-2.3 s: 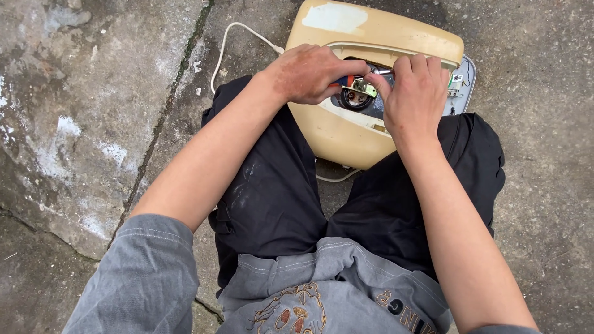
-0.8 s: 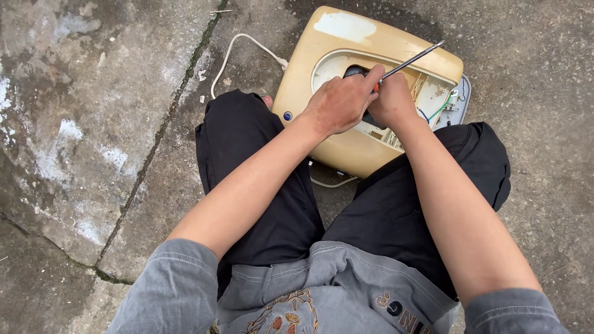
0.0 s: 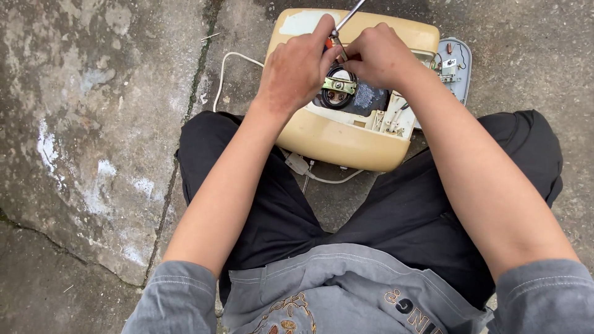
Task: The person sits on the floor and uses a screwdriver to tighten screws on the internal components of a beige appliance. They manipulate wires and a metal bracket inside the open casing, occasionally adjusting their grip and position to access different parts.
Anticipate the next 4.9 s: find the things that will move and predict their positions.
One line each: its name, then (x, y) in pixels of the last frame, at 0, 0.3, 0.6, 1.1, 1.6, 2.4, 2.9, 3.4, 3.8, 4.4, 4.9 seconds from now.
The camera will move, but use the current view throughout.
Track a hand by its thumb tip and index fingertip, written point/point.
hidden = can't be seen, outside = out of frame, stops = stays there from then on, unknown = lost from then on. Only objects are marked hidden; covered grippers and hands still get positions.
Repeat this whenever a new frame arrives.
orange and blue screwdriver: (331, 39) (350, 43) (346, 43) (339, 57) (342, 55) (370, 52) (374, 66) (374, 70) (381, 73) (385, 73) (388, 77)
beige appliance casing: (351, 90) (351, 90) (351, 90) (351, 90) (351, 90) (351, 90) (351, 90) (351, 90) (351, 90) (351, 90) (381, 90)
left hand: (336, 47)/(327, 28) (346, 65)/(339, 43) (347, 63)/(337, 46) (346, 60)/(336, 54) (347, 63)/(337, 44) (366, 71)/(372, 46) (374, 82)/(375, 56) (376, 87)/(375, 61) (381, 90)/(381, 64) (375, 88)/(384, 65) (371, 91)/(388, 69)
right hand: (356, 65)/(351, 62) (351, 72)/(352, 75) (353, 76)/(356, 73) (357, 76)/(356, 73) (353, 71)/(349, 65) (360, 72)/(382, 34) (365, 88)/(379, 42) (364, 87)/(381, 49) (370, 86)/(390, 50) (368, 87)/(396, 49) (371, 85)/(412, 57)

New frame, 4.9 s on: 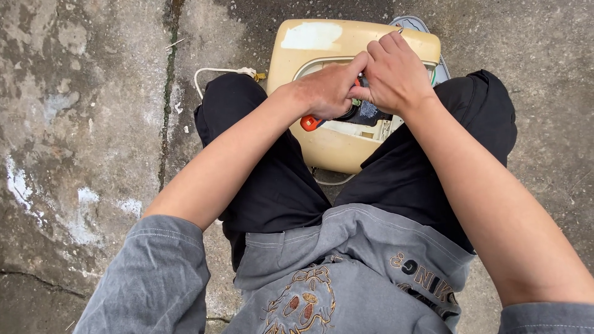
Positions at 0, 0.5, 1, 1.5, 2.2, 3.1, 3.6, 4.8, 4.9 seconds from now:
orange and blue screwdriver: (356, 83) (359, 83) (365, 82) (360, 93) (346, 87) (366, 129) (323, 101) (327, 87) (324, 80)
small metal wrench: hidden hidden hidden hidden hidden (369, 73) (339, 63) (325, 67) (321, 65)
beige appliance casing: (353, 95) (348, 93) (356, 88) (339, 93) stops
left hand: (343, 97)/(355, 76) (341, 99)/(364, 76) (340, 94)/(370, 78) (356, 108)/(362, 83) (352, 96)/(344, 77) (371, 139)/(361, 113) (325, 116)/(319, 78) (336, 95)/(306, 53) (332, 84)/(311, 45)
right hand: (342, 92)/(374, 64) (339, 87)/(381, 74) (354, 84)/(388, 73) (399, 91)/(415, 55) (353, 92)/(351, 88) (356, 91)/(352, 82) (335, 89)/(332, 77) (334, 87)/(325, 80) (336, 88)/(327, 80)

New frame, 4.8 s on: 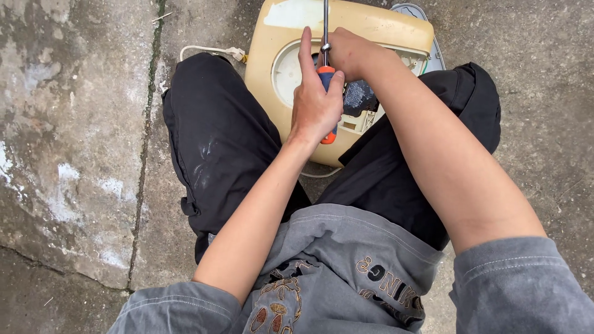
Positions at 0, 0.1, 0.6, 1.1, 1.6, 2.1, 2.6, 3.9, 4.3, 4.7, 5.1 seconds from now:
orange and blue screwdriver: (326, 70) (323, 62) (331, 54) (333, 60) (337, 66) (332, 66) (332, 68) (340, 71) (336, 71) (353, 148) (336, 159)
small metal wrench: (326, 50) (322, 48) (332, 46) (334, 50) (340, 58) (333, 58) (335, 60) (347, 65) (345, 59) (365, 65) (375, 71)
left hand: (336, 78)/(304, 30) (332, 67)/(311, 22) (339, 62)/(335, 22) (328, 77)/(337, 32) (343, 80)/(338, 36) (347, 76)/(343, 94) (330, 94)/(329, 103) (325, 102)/(323, 108) (345, 79)/(340, 67) (360, 153)/(362, 149) (344, 163)/(348, 157)
right hand: (335, 72)/(325, 65) (337, 73)/(328, 65) (366, 34)/(367, 33) (349, 26)/(348, 29) (345, 25)/(346, 22) (319, 18)/(348, 32) (328, 22)/(349, 34) (361, 33)/(375, 47) (373, 49)/(383, 0) (349, 77)/(351, 76) (365, 45)/(364, 85)

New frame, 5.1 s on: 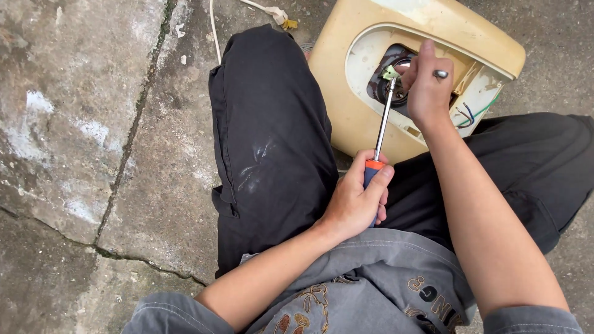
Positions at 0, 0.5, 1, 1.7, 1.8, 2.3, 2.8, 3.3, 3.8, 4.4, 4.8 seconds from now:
orange and blue screwdriver: (375, 163) (356, 152) (348, 177) (327, 230) (326, 223) (352, 138) (351, 128) (358, 127) (370, 128) (383, 133) (389, 115)
small metal wrench: (436, 75) (436, 82) (423, 110) (418, 130) (416, 126) (454, 79) (436, 54) (417, 62) (413, 65) (421, 52) (414, 55)
left hand: (386, 171)/(386, 163) (368, 156)/(370, 153) (359, 183)/(359, 175) (343, 246)/(346, 248) (344, 243)/(348, 245) (362, 143)/(363, 137) (363, 131)/(364, 127) (370, 131)/(371, 127) (379, 133)/(379, 131) (391, 142)/(391, 140) (397, 120)/(399, 121)
right hand: (436, 43)/(416, 87) (424, 90)/(422, 93) (406, 109)/(407, 108) (394, 129)/(397, 128) (393, 126)/(394, 125) (483, 59)/(458, 83) (463, 26)/(458, 62) (444, 39)/(453, 66) (433, 42)/(444, 64) (441, 19)/(420, 62) (415, 29)/(415, 65)

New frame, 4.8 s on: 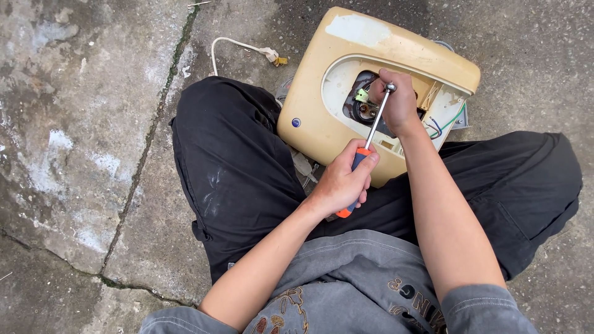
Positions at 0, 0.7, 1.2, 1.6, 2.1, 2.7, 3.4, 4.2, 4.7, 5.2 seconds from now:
orange and blue screwdriver: (365, 150) (408, 114) (416, 111) (413, 107) (418, 110) (415, 106) (433, 100) (430, 93) (426, 84) (433, 94)
small metal wrench: (388, 90) (397, 100) (406, 97) (409, 99) (411, 101) (395, 96) (401, 94) stops
left hand: (372, 156)/(375, 156) (416, 118)/(412, 111) (429, 116)/(424, 107) (426, 115)/(422, 103) (430, 117)/(427, 106) (419, 115)/(421, 106) (437, 114)/(432, 103) (407, 128)/(400, 114) (393, 27)/(419, 7) (416, 56)/(409, 60)
right hand: (387, 66)/(390, 99) (395, 78)/(388, 102) (420, 67)/(405, 93) (422, 73)/(404, 96) (425, 77)/(407, 98) (421, 85)/(408, 84) (427, 80)/(421, 88) (431, 71)/(419, 88) (425, 66)/(421, 88) (420, 80)/(427, 80)

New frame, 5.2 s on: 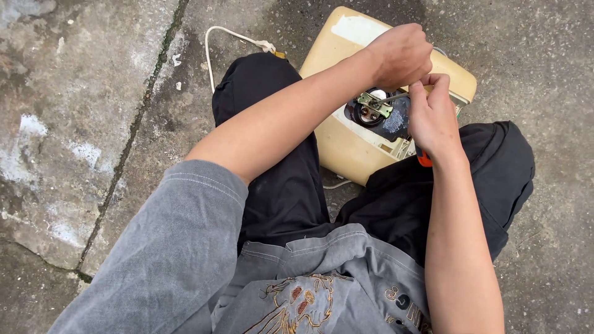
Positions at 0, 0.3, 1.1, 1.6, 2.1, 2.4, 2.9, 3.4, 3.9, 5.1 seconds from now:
orange and blue screwdriver: (422, 98) (416, 102) (411, 92) (399, 100) (410, 106) (411, 107) (410, 107) (405, 111) stops
small metal wrench: (394, 97) (394, 98) (397, 92) (388, 96) (378, 107) (376, 107) (377, 107) hidden hidden hidden
left hand: (407, 64)/(401, 67) (406, 67)/(400, 69) (392, 62)/(392, 67) (376, 82)/(378, 86) (403, 97)/(396, 92) (408, 103)/(399, 91) (410, 93)/(398, 88) (407, 93)/(393, 92) (403, 98)/(389, 95) (400, 104)/(388, 95)
right hand: (416, 84)/(420, 85) (402, 118)/(416, 126) (418, 121)/(420, 120) (407, 128)/(407, 128) (388, 138)/(392, 142) (390, 140)/(395, 144) (385, 137)/(390, 140) (380, 139)/(385, 143) (370, 135)/(377, 138) (381, 140)/(389, 146)

